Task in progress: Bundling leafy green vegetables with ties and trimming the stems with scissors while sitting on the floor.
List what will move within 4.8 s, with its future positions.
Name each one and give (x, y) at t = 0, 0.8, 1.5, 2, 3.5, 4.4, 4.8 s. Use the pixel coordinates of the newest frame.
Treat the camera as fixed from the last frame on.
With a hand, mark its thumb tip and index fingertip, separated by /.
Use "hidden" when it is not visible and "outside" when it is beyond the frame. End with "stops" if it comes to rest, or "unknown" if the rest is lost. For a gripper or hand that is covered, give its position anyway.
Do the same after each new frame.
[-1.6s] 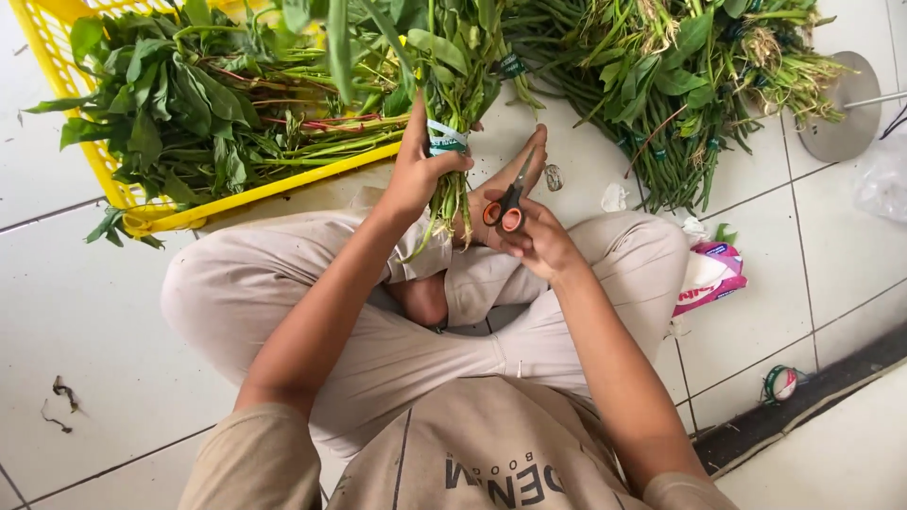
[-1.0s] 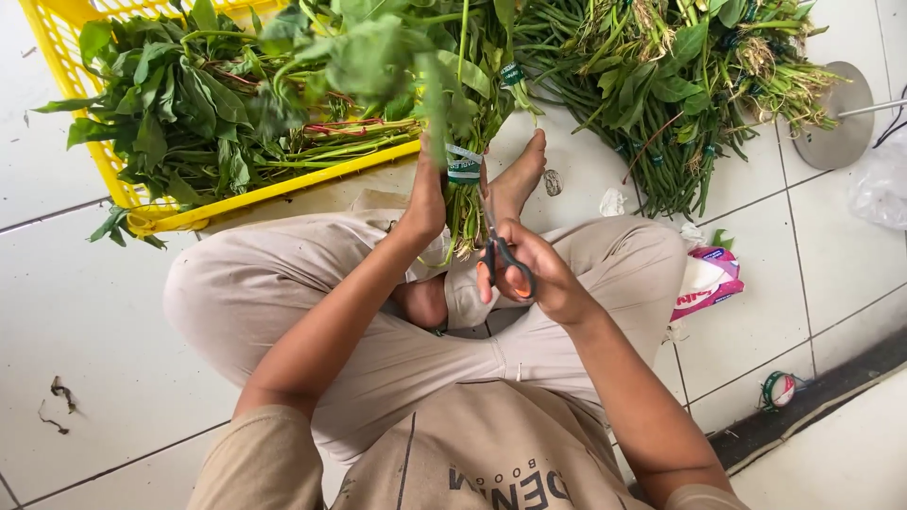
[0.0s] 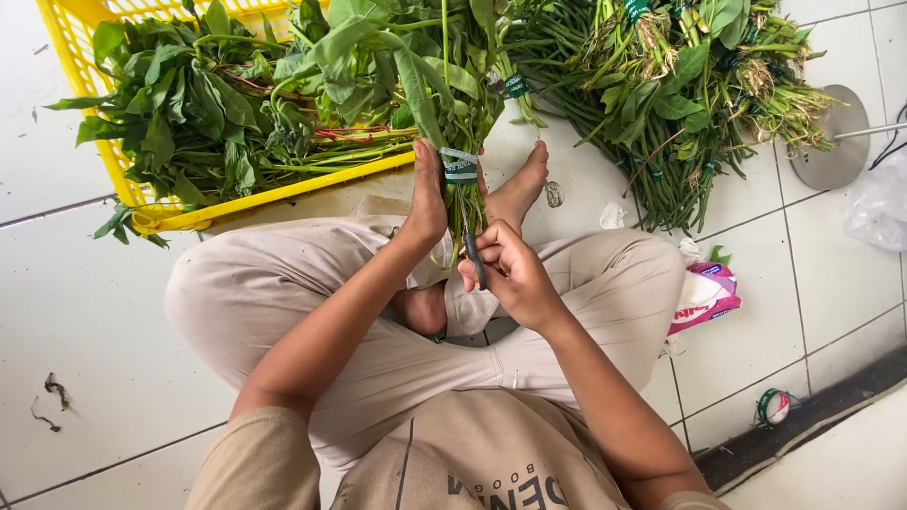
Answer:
left hand: (418, 143)/(430, 112) (410, 158)/(434, 112) (412, 157)/(428, 127) (414, 173)/(422, 120) (416, 161)/(424, 117) (432, 172)/(426, 124) (419, 165)/(420, 122)

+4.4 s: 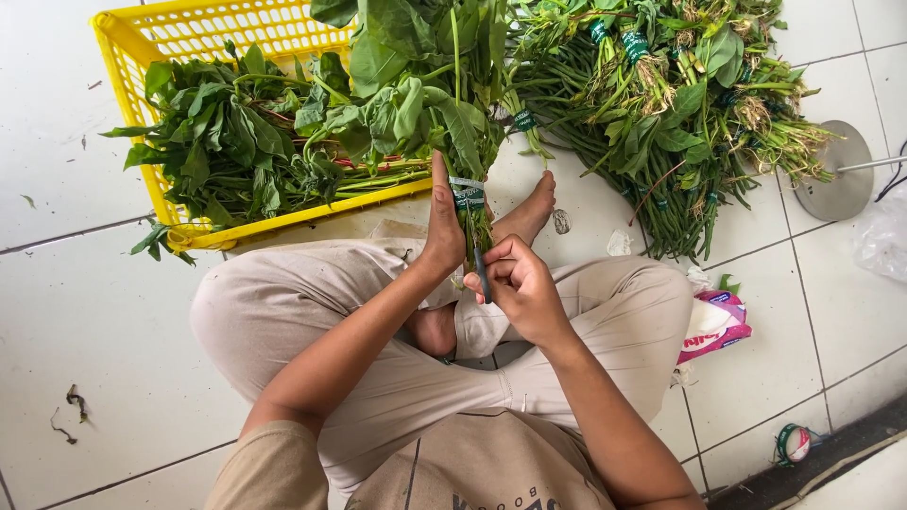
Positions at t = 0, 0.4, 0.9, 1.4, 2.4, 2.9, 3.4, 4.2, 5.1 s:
tied bunch of leafy greens: (446, 96) (446, 95) (478, 116) (455, 101) (453, 99) (450, 97) (449, 97) (446, 96) (466, 96)
black and orange scissors: (478, 258) (478, 257) (513, 236) (489, 267) (487, 267) (487, 269) (485, 268) (475, 265) (494, 263)
left hand: (441, 194)/(437, 151) (430, 188)/(431, 149) (447, 196)/(471, 167) (428, 191)/(442, 146) (429, 191)/(438, 152) (428, 188)/(435, 149) (429, 189)/(433, 151) (424, 186)/(432, 145) (417, 174)/(447, 136)
right hand: (465, 280)/(480, 264) (463, 278)/(479, 262) (498, 252)/(512, 242) (482, 290)/(491, 284) (477, 291)/(489, 277) (478, 295)/(488, 285) (476, 290)/(487, 278) (471, 293)/(496, 268) (493, 284)/(496, 273)

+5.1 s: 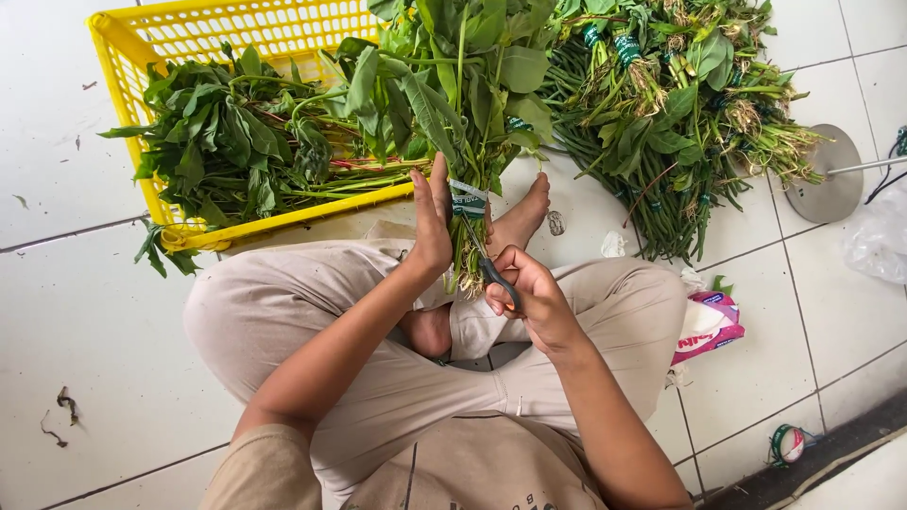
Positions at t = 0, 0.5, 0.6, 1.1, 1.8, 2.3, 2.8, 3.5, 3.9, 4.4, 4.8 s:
tied bunch of leafy greens: (461, 102) (476, 106) (468, 101) (479, 98) (457, 104) (458, 103) (460, 104) (468, 101) (491, 108) (502, 117) (488, 113)
black and orange scissors: (489, 266) (498, 276) (504, 279) (505, 268) (491, 265) (489, 265) (491, 265) (492, 263) (491, 264) (504, 281) (502, 278)
left hand: (413, 178)/(442, 141) (461, 186)/(457, 144) (466, 182)/(457, 133) (464, 184)/(453, 139) (463, 190)/(451, 148) (451, 186)/(443, 143) (459, 192)/(449, 148) (458, 185)/(452, 136) (458, 193)/(467, 151) (470, 206)/(478, 163) (466, 205)/(468, 158)
right hand: (489, 287)/(492, 276) (504, 294)/(505, 276) (515, 301)/(511, 278) (515, 286)/(513, 274) (478, 286)/(494, 271) (476, 283)/(492, 268) (484, 283)/(495, 268) (478, 283)/(495, 262) (486, 286)/(495, 255) (490, 312)/(497, 265) (499, 308)/(498, 268)

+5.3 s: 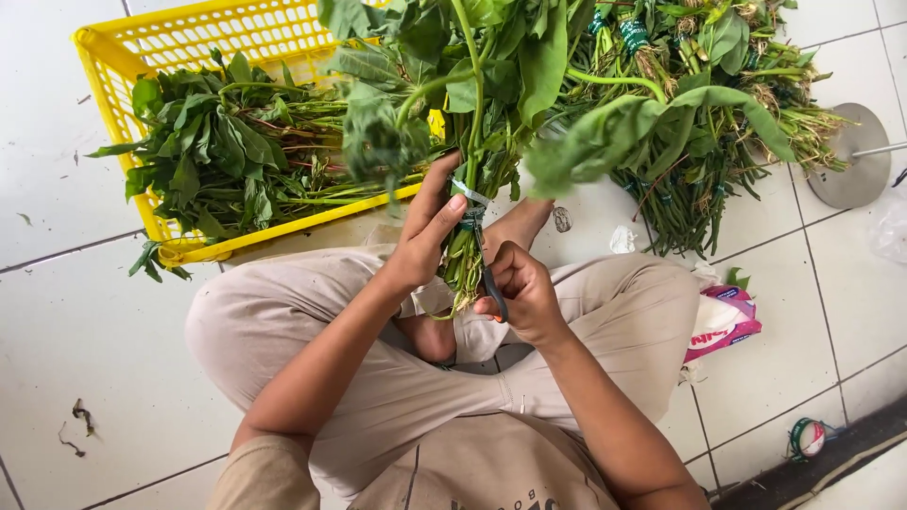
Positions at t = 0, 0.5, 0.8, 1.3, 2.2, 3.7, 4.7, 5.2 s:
tied bunch of leafy greens: (482, 106) (490, 117) (491, 110) (492, 105) (502, 108) (489, 116) (473, 107) (470, 104)
black and orange scissors: (489, 279) (498, 285) (499, 286) (502, 276) (497, 277) (518, 293) (510, 282) (496, 280)
left hand: (452, 203)/(461, 156) (473, 211)/(472, 160) (467, 208)/(473, 159) (462, 192)/(482, 155) (465, 199)/(481, 151) (466, 207)/(478, 172) (464, 199)/(454, 152) (460, 203)/(458, 157)
right hand: (474, 307)/(496, 279) (478, 311)/(498, 277) (479, 322)/(499, 282) (484, 298)/(501, 286) (480, 304)/(498, 280) (544, 288)/(494, 287) (533, 308)/(502, 303) (489, 305)/(500, 291)

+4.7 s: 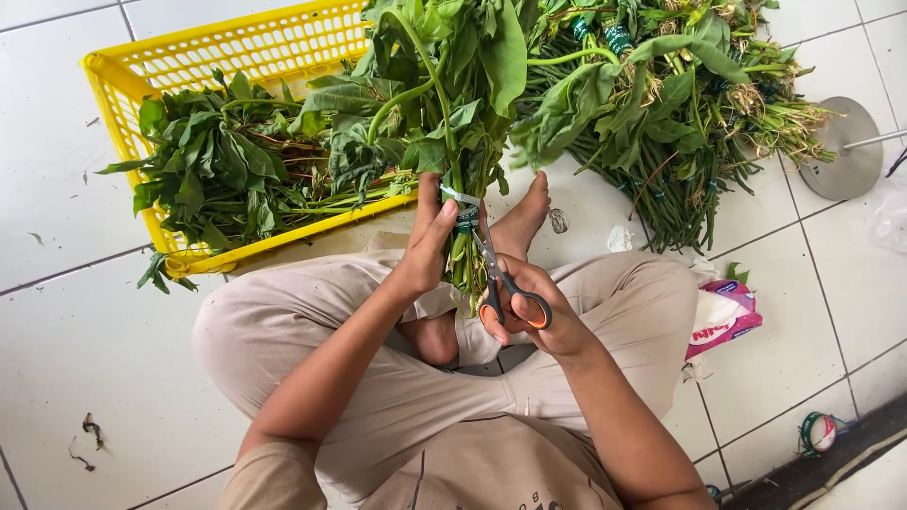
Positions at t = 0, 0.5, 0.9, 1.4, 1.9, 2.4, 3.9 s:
tied bunch of leafy greens: (456, 113) (453, 111) (465, 113) (476, 111) (463, 115) (460, 114) (477, 130)
black and orange scissors: (496, 276) (485, 276) (475, 287) (550, 250) (498, 285) (489, 283) (491, 290)
left hand: (452, 201)/(442, 157) (449, 205)/(446, 162) (450, 215)/(462, 195) (455, 208)/(454, 171) (450, 202)/(446, 165) (449, 206)/(447, 165) (456, 219)/(466, 178)
right hand: (518, 300)/(491, 298) (478, 300)/(490, 288) (453, 309)/(487, 288) (559, 265)/(540, 260) (498, 309)/(502, 304) (476, 306)/(488, 291) (480, 317)/(496, 297)

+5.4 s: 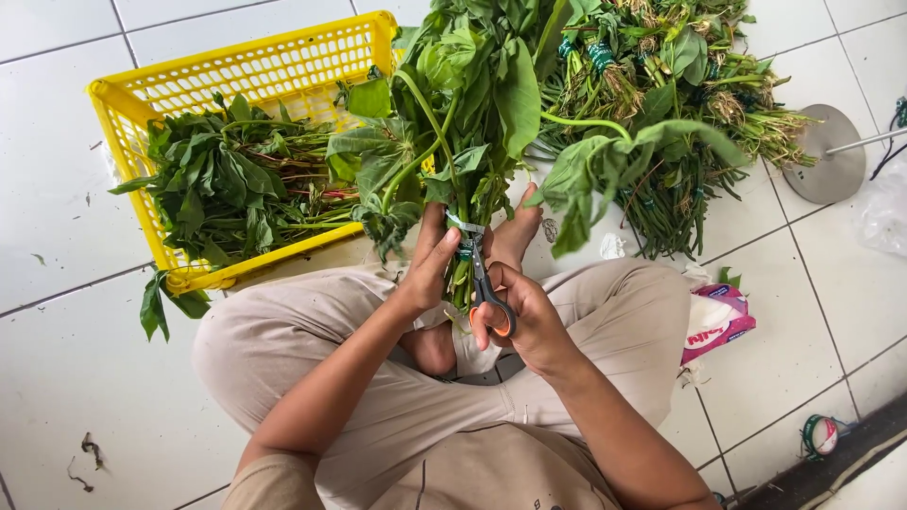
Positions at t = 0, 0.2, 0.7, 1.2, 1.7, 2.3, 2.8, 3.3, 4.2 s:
tied bunch of leafy greens: (468, 135) (454, 128) (428, 118) (444, 127) (458, 120) (455, 119) (462, 123) (456, 123) (485, 142)
black and orange scissors: (483, 286) (490, 295) (530, 223) (512, 245) (501, 261) stops
left hand: (455, 234)/(453, 191) (443, 215)/(426, 187) (419, 193)/(433, 166) (470, 225)/(448, 163) (456, 210)/(441, 165) (479, 240)/(442, 168) (475, 245)/(441, 174) (485, 250)/(473, 210) (475, 259)/(448, 183)
right hand: (475, 304)/(485, 300) (471, 329)/(479, 309) (529, 248)/(537, 247) (514, 256)/(519, 261) (500, 230)/(496, 229) (481, 234)/(482, 221) (489, 226)/(486, 228) (488, 229)/(485, 228) (495, 228)/(484, 211)

